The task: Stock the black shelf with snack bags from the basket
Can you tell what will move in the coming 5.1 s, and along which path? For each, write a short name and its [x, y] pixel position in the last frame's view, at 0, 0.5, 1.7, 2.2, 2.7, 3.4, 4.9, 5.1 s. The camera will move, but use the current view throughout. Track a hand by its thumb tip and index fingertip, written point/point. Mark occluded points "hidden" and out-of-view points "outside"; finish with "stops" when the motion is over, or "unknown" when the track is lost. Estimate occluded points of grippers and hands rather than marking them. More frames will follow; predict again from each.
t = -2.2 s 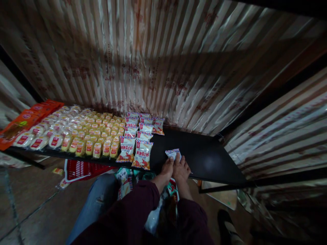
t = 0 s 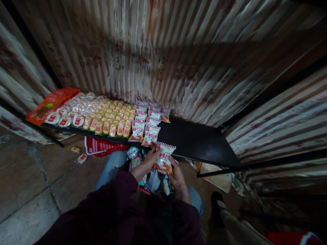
white snack bag with striped edges: [165, 158] [161, 157] [165, 150] [164, 149] [168, 150] [162, 152] [176, 154] [176, 154]
left hand: [163, 150]/[163, 151] [161, 149]/[160, 149] [159, 149]/[159, 152] [157, 147]/[158, 149] [158, 149]/[161, 147] [159, 150]/[161, 147] [170, 161]/[169, 151] [169, 162]/[169, 151]
right hand: [168, 156]/[163, 155] [164, 156]/[162, 150] [170, 155]/[168, 151] [162, 160]/[169, 150] [164, 163]/[173, 150] [152, 172]/[159, 155] [178, 163]/[181, 158] [179, 163]/[179, 158]

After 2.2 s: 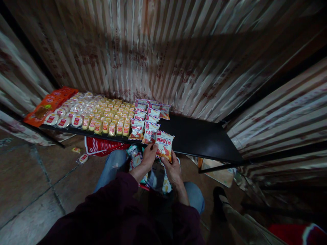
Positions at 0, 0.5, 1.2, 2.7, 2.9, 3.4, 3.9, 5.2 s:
white snack bag with striped edges: [164, 146] [168, 147] [161, 149] [176, 151] [176, 150] [175, 148] [175, 143] [174, 132]
left hand: [157, 145]/[158, 146] [158, 146]/[161, 144] [159, 147]/[161, 144] [170, 157]/[169, 148] [169, 158]/[169, 148] [170, 150]/[169, 148] [171, 145]/[169, 144] [170, 143]/[168, 134]
right hand: [162, 157]/[169, 147] [164, 160]/[173, 147] [152, 169]/[159, 152] [178, 160]/[181, 154] [179, 159]/[179, 155] [178, 158]/[177, 156] [180, 149]/[176, 147] [177, 137]/[175, 137]

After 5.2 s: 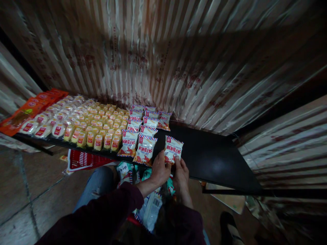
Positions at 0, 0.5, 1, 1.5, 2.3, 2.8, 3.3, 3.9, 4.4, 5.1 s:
white snack bag with striped edges: [173, 150] [171, 143] [170, 139] [168, 134] [165, 129] stops
left hand: [167, 164]/[165, 151] [167, 160]/[164, 146] [167, 153]/[163, 142] [167, 148]/[164, 138] [167, 142]/[165, 134] [168, 140]/[165, 133] stops
right hand: [177, 157]/[174, 155] [174, 148]/[173, 147] [172, 143]/[173, 141] [171, 138]/[172, 136] [169, 131]/[169, 130] [168, 131]/[168, 129] [167, 131]/[167, 129] [167, 128]/[170, 127] [166, 128]/[170, 126] unknown

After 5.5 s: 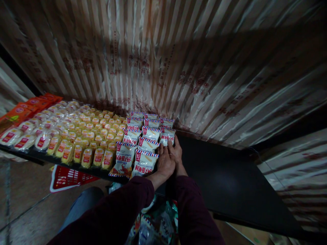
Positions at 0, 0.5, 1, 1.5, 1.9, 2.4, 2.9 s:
left hand: [170, 156]/[167, 147] [170, 155]/[167, 147] [172, 156]/[168, 146] [176, 184]/[179, 174] [148, 230]/[160, 222] [129, 232]/[139, 222] outside/[110, 211]

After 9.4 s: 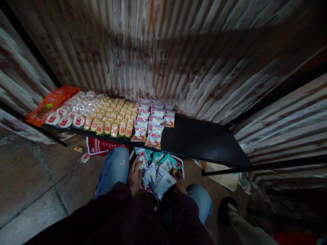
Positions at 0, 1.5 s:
white snack bag with barcode on its back: [164, 183] [143, 161]
left hand: [139, 170]/[142, 162] [143, 157]/[142, 151]
right hand: [173, 170]/[172, 170] [158, 164]/[158, 158]

